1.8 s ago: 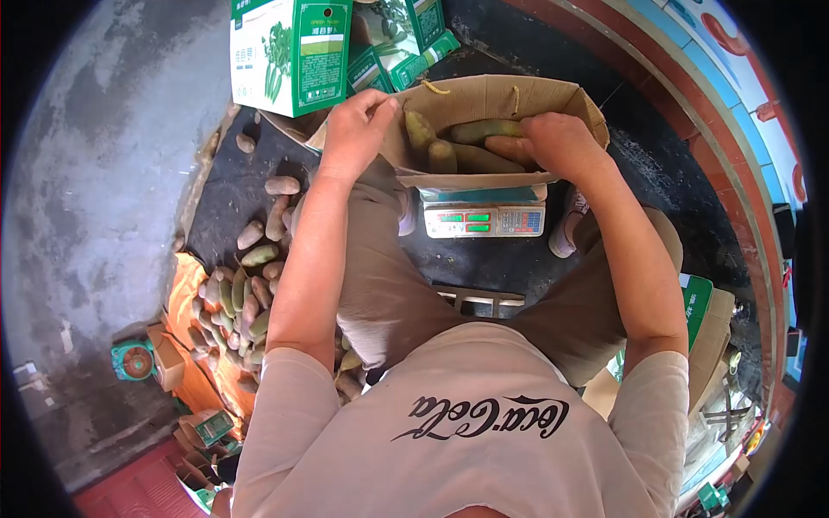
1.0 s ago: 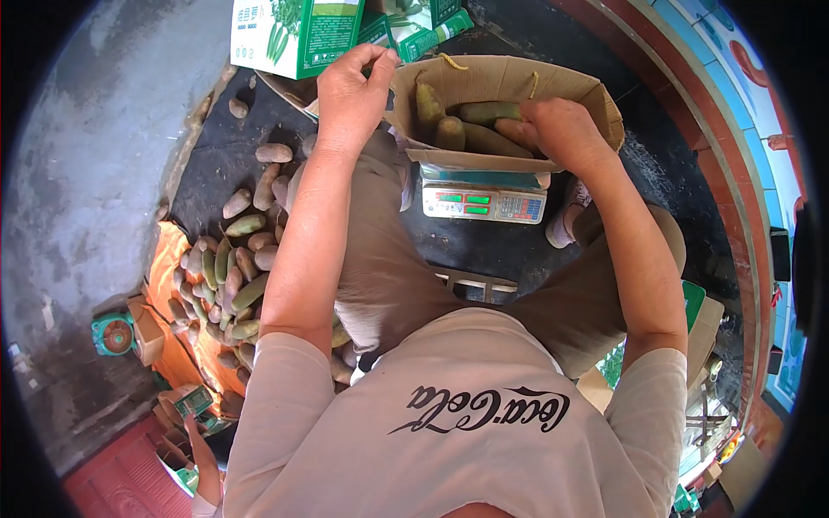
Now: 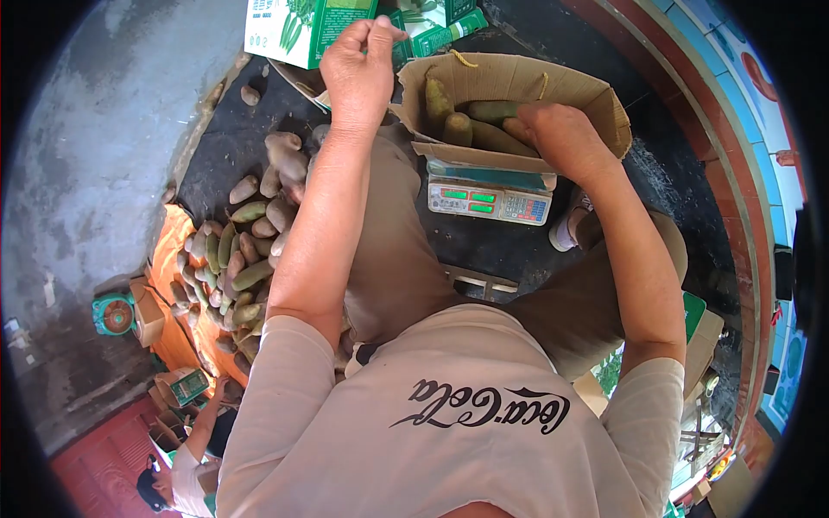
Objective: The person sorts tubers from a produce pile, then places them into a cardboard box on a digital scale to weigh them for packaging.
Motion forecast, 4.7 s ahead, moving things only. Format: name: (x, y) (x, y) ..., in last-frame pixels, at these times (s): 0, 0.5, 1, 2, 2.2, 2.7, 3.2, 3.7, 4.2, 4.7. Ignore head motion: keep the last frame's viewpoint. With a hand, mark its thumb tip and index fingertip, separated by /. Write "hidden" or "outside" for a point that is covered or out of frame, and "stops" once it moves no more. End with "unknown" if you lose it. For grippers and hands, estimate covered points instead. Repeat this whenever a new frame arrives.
reddish-brown tuber: (519, 131) (529, 133) (547, 141) stops
green tuber with long thin root: hidden (352, 229) (352, 229) (359, 218) (363, 214) (353, 173) (334, 89) (513, 111) (505, 115) (513, 123)
left hand: (382, 20)/(402, 29) (270, 156)/(278, 159) (342, 264)/(332, 247) (370, 241)/(349, 233) (368, 243)/(350, 237) (350, 229)/(340, 226) (325, 119)/(311, 98) (487, 81)/(488, 52) (434, 77)/(438, 71) (428, 69)/(428, 64)
right hand: (536, 129)/(531, 125) (518, 151)/(522, 139) (518, 159)/(522, 147) (514, 159)/(515, 146) (514, 160)/(516, 148) (517, 166)/(522, 155) (522, 180)/(516, 167) (534, 182)/(526, 166) (542, 143)/(553, 137) (595, 125)/(598, 116)

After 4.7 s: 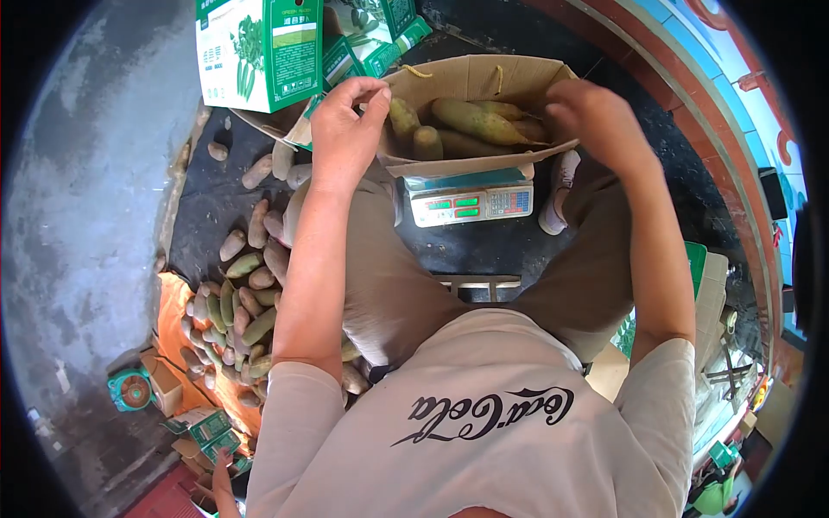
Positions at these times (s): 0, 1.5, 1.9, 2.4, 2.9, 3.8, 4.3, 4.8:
brown cardboard box with yellow handles: (477, 117) (477, 117) (477, 117) (477, 110) (480, 122) (633, 331) (618, 387) (618, 387)
green and white open carton: (697, 287) (651, 189) (638, 169) (630, 161) stops
left hand: (385, 93)/(384, 88) (407, 101)/(402, 96) (437, 143)/(430, 129) (414, 179)/(414, 166) (417, 161)/(410, 160) (616, 320)/(614, 319) (651, 294)/(654, 288) (531, 97)/(530, 96)
right hand: (559, 108)/(560, 98) (693, 215)/(694, 207) (646, 205)/(650, 189) (531, 79)/(528, 66) (519, 88)/(517, 85) (659, 360)/(663, 363) (645, 408)/(646, 402) (666, 349)/(668, 349)

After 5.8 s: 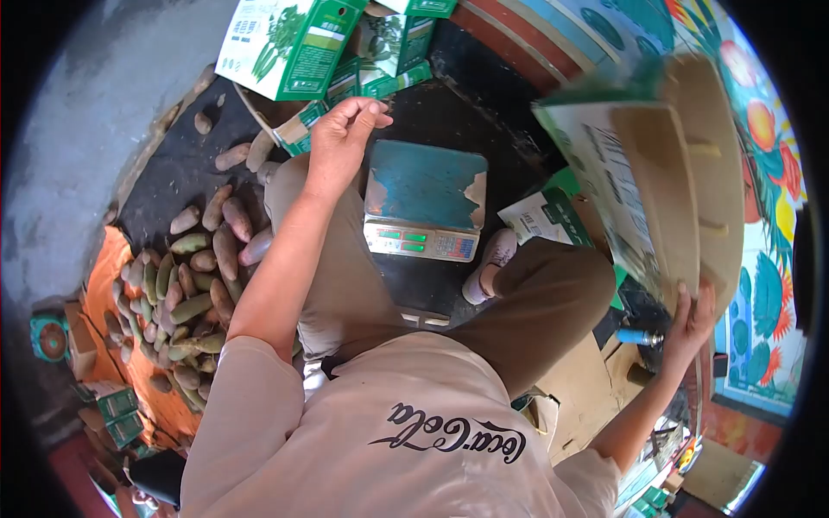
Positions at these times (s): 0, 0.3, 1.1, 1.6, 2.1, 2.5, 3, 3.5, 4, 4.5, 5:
green and white open carton: (560, 223) (560, 223) (560, 223) (560, 223) (588, 235) (617, 284) (621, 283) (599, 234) stops
brown cardboard box with yellow handles: (654, 181) (512, 104) (449, 156) stops
pinkish-brown tuber: hidden hidden hidden hidden hidden hidden hidden hidden (249, 267) (249, 267) (258, 311)
left hand: (374, 105)/(382, 110) (322, 114)/(330, 114) (322, 122)/(328, 120) (337, 124)/(344, 123) (360, 126)/(363, 128) (368, 128)/(370, 130) (369, 132)/(370, 131) (368, 123)/(371, 123) (408, 143)/(410, 139) (239, 160)/(243, 157) (282, 293)/(275, 285)
right hand: (684, 288)/(691, 278) (583, 162)/(579, 155) (493, 185)/(488, 182) (595, 205)/(601, 198) (613, 269)/(611, 266) (635, 315)/(635, 309) (616, 321)/(626, 309) (599, 183)/(598, 177) (475, 196)/(465, 183) (472, 194)/(471, 195) (470, 195)/(462, 189)

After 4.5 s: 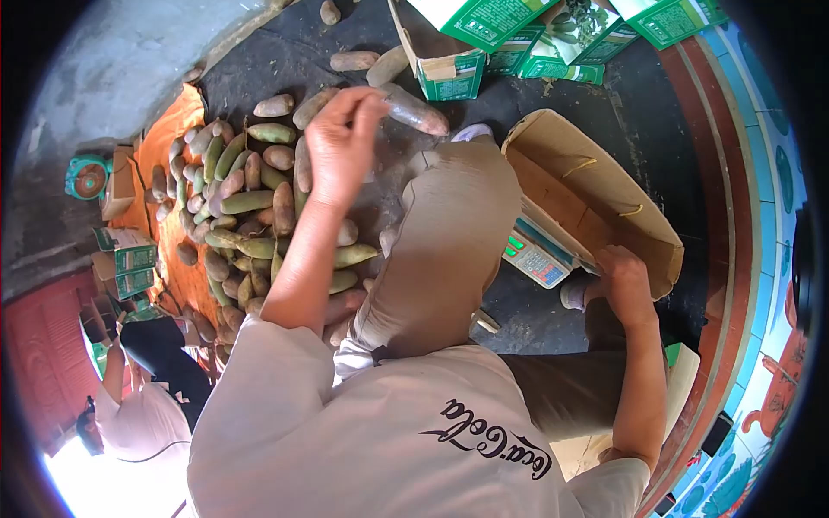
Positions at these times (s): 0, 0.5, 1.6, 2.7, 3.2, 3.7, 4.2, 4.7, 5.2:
pinkish-brown tuber: (345, 233) (319, 237) (333, 234) (569, 204) stops
left hand: (377, 98)/(382, 94) (352, 230)/(349, 217) (344, 230)/(325, 204) (583, 219)/(590, 176) (581, 217)/(580, 205) (459, 83)/(456, 64) (385, 240)/(381, 224) (404, 254)/(399, 224) (410, 260)/(393, 234)
right hand: (605, 266)/(604, 267) (602, 264)/(598, 254) (583, 263)/(586, 254) (583, 248)/(582, 249) stops

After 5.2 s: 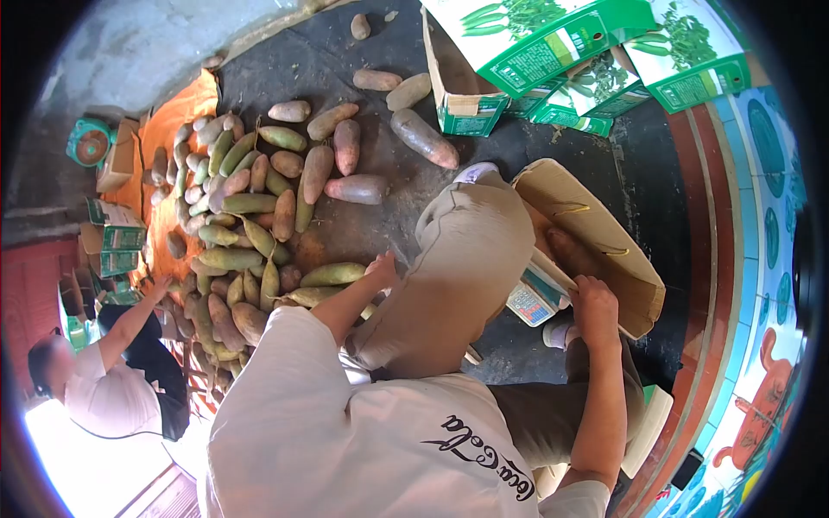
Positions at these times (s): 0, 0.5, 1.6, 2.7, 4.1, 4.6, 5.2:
pale purplish-brown tuber: (398, 264) (407, 170) hidden hidden hidden hidden hidden
olive-green tuber with thin tail: (313, 297) (313, 297) hidden (323, 297) (549, 152) (557, 205) (560, 241)
left hand: (404, 286)/(390, 258) (395, 157)/(354, 108) (583, 266)/(595, 252) (302, 300)/(298, 290) (548, 176)/(533, 173) (596, 258)/(583, 248) (364, 190)/(361, 186)

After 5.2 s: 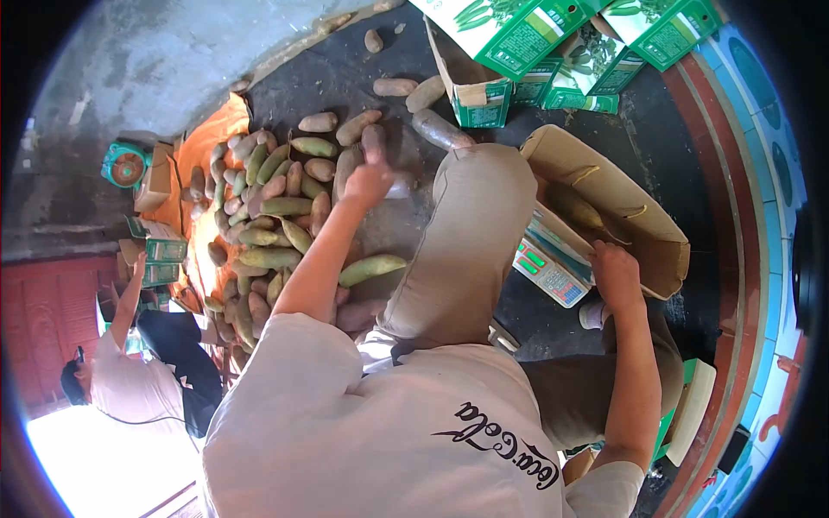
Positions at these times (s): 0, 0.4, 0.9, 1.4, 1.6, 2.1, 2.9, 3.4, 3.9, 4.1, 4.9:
long light-green tuber: (372, 268) (368, 265) (366, 272) (363, 282) (363, 280) (394, 150) (484, 151) (538, 156) stops
left hand: (390, 177)/(387, 175) (385, 272)/(387, 254) (397, 279)/(401, 269) (395, 291)/(396, 286) (389, 283)/(390, 274) (400, 157)/(385, 136) (592, 216)/(606, 193) (468, 120)/(466, 98) (385, 263)/(385, 259) (386, 303)/(388, 292) (399, 311)/(408, 295)

